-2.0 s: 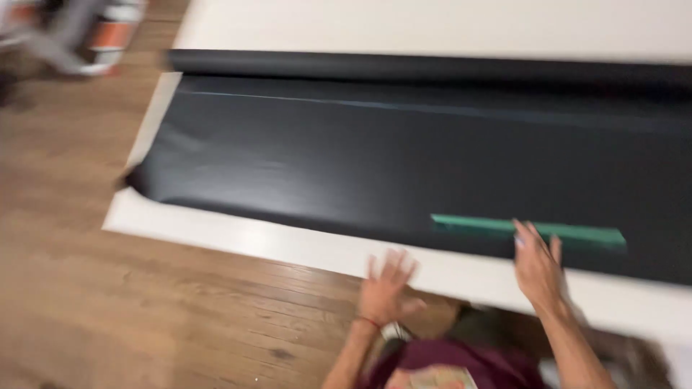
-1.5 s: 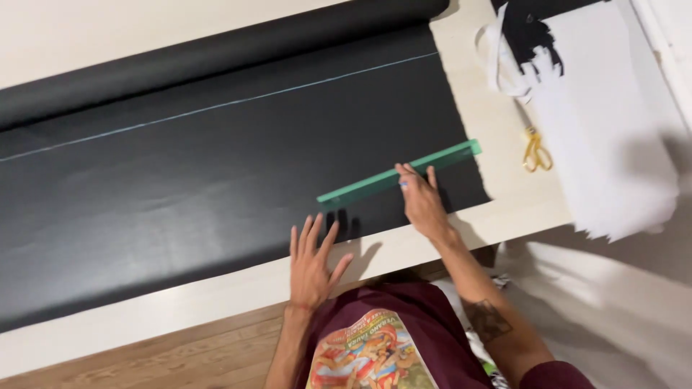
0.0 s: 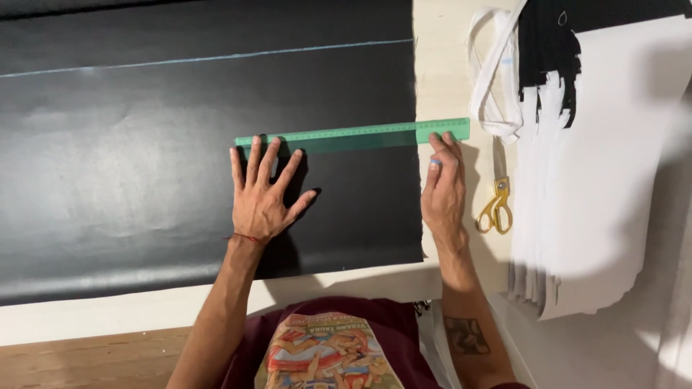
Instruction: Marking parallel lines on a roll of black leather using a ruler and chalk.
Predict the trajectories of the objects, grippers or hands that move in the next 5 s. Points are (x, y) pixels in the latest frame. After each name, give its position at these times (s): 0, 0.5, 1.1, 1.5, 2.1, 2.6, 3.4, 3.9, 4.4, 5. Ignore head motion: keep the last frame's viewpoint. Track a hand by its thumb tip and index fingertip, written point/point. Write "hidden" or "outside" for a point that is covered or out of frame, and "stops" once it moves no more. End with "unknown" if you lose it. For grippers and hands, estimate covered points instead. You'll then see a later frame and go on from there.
green transparent ruler: (353, 137) (347, 136) (346, 117) (348, 114) (347, 116) (347, 115) (339, 116) stops
small blue tailor's chalk: (436, 162) (432, 162) (432, 142) (432, 141) (433, 142) (434, 140) (325, 101) stops
left hand: (317, 191)/(302, 150) (317, 187)/(298, 150) (316, 174)/(297, 130) (315, 172)/(298, 130) (316, 174)/(299, 130) (317, 174)/(300, 129) (315, 173)/(298, 129) stops
right hand: (433, 161)/(429, 157) (431, 160)/(425, 156) (429, 140)/(424, 138) (429, 139)/(425, 137) (429, 139)/(425, 138) (430, 139)/(428, 137) (326, 105)/(321, 95) (322, 101)/(321, 98) stops

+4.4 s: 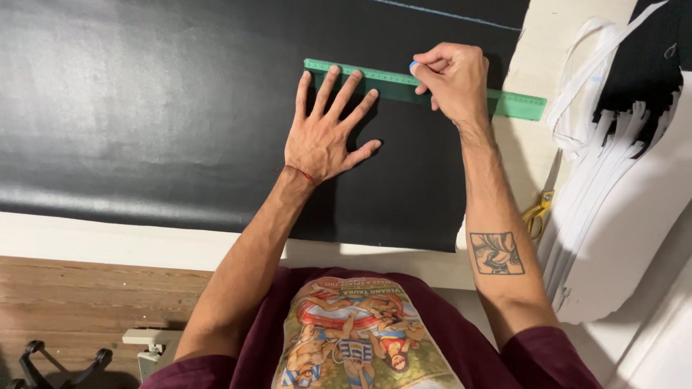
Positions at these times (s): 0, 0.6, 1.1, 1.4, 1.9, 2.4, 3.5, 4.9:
green transparent ruler: (423, 89) (424, 90) (421, 92) (416, 92) (413, 92) (414, 92) (306, 103) (230, 61)
small blue tailor's chalk: (414, 67) (414, 68) (323, 53) (311, 57) (311, 54) (314, 56) (419, 149) (340, 116)
left hand: (383, 143)/(377, 90) (381, 142)/(377, 90) (380, 144)/(373, 96) (377, 150)/(372, 98) (377, 151)/(371, 100) (377, 151)/(372, 100) (264, 156)/(254, 105) (197, 126)/(172, 62)
right hand: (413, 64)/(412, 65) (412, 65)/(411, 66) (321, 54)/(321, 48) (311, 58)/(309, 52) (312, 54)/(311, 52) (314, 55)/(313, 52) (418, 146)/(419, 143) (336, 114)/(337, 112)

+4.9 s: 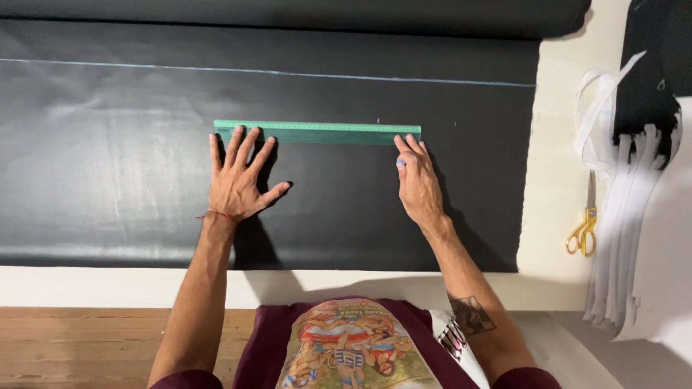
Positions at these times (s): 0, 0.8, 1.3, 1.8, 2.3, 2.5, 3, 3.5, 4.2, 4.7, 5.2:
green transparent ruler: (317, 133) (315, 131) (306, 131) (301, 131) (303, 130) (303, 131) (301, 135) (296, 134) (295, 135) (302, 137) (213, 152)
small blue tailor's chalk: (401, 163) (403, 156) (301, 117) (297, 114) (300, 111) (298, 113) (224, 115) (219, 113) (222, 111) (222, 102) (277, 175)
left hand: (291, 183)/(275, 139) (290, 184)/(274, 137) (284, 185)/(269, 137) (283, 183)/(267, 137) (284, 183)/(270, 136) (283, 183)/(268, 137) (283, 190)/(269, 143) (282, 190)/(268, 142) (281, 192)/(268, 142) (286, 192)/(272, 144) (193, 205)/(177, 159)
right hand: (398, 162)/(398, 160) (401, 154)/(401, 152) (301, 118)/(299, 110) (300, 118)/(297, 109) (300, 113)/(298, 104) (300, 115)/(296, 106) (224, 115)/(223, 107) (217, 116)/(217, 108) (219, 111)/(222, 104) (221, 104)/(223, 94) (276, 175)/(276, 172)

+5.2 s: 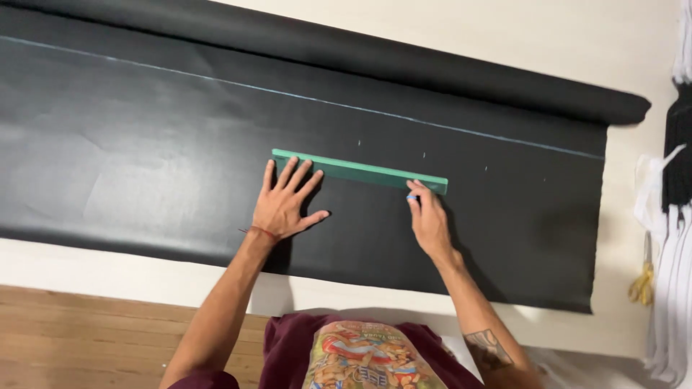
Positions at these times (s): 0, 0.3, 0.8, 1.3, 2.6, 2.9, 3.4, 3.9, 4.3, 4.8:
green transparent ruler: (359, 171) (320, 156) (297, 146) (301, 140) (298, 138) stops
small blue tailor's chalk: (412, 198) (370, 187) (350, 175) (351, 172) (296, 122) (293, 127) (292, 126) (293, 124) (293, 128) (292, 86)
left hand: (329, 215)/(323, 173) (288, 199)/(281, 156) (274, 186)/(260, 147) (273, 184)/(264, 142) (279, 180)/(265, 142) (278, 179)/(265, 142) (277, 177)/(264, 141) (278, 179)/(265, 142) (278, 179)/(265, 142) (265, 192)/(260, 143)
right hand: (412, 197)/(411, 195) (369, 185)/(369, 183) (346, 174)/(347, 174) (349, 172)/(350, 171) (296, 123)/(298, 118) (293, 129)/(293, 124) (295, 130)/(293, 123) (294, 128)/(295, 121) (293, 131)/(292, 127) (291, 85)/(296, 81)

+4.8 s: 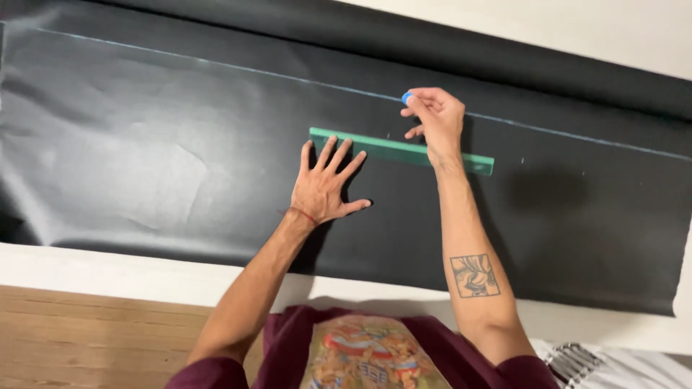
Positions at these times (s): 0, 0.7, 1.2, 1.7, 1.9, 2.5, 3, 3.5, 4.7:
green transparent ruler: (401, 151) (401, 158) (399, 159) (401, 157) (401, 157) (308, 147) (268, 136) (253, 130) (255, 128)
small blue tailor's chalk: (407, 97) (324, 132) (327, 129) (326, 128) (325, 121) (355, 173) (318, 171) (314, 166) (314, 160)
left hand: (370, 204)/(365, 155) (364, 212)/(361, 166) (364, 212)/(361, 167) (364, 212)/(362, 164) (364, 211)/(363, 163) (272, 198)/(265, 151) (236, 184)/(223, 139) (223, 178)/(208, 134) (225, 179)/(212, 131)
right hand: (409, 97)/(410, 91) (322, 132)/(325, 125) (326, 130)/(328, 122) (325, 130)/(328, 121) (325, 120)/(328, 112) (356, 171)/(355, 169) (316, 170)/(318, 169) (313, 164)/(313, 164) (313, 160)/(312, 158)

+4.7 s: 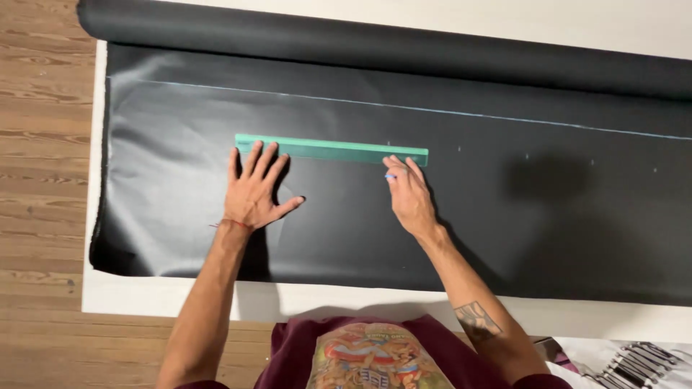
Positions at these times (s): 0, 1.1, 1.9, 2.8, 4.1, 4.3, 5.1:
green transparent ruler: (331, 150) (321, 153) (322, 153) (321, 155) (321, 157) (322, 157) (221, 153)
small blue tailor's chalk: (389, 176) (315, 136) (318, 137) (245, 132) (248, 130) (246, 129) (278, 180)
left hand: (303, 200)/(288, 156) (301, 201)/(289, 157) (302, 201)/(290, 156) (304, 206)/(291, 165) (303, 206)/(291, 165) (304, 205)/(292, 162) (199, 193)/(185, 156)
right hand: (389, 177)/(387, 175) (316, 138)/(316, 131) (319, 139)/(317, 134) (246, 133)/(246, 126) (246, 132)/(248, 126) (249, 133)/(247, 128) (275, 179)/(276, 176)

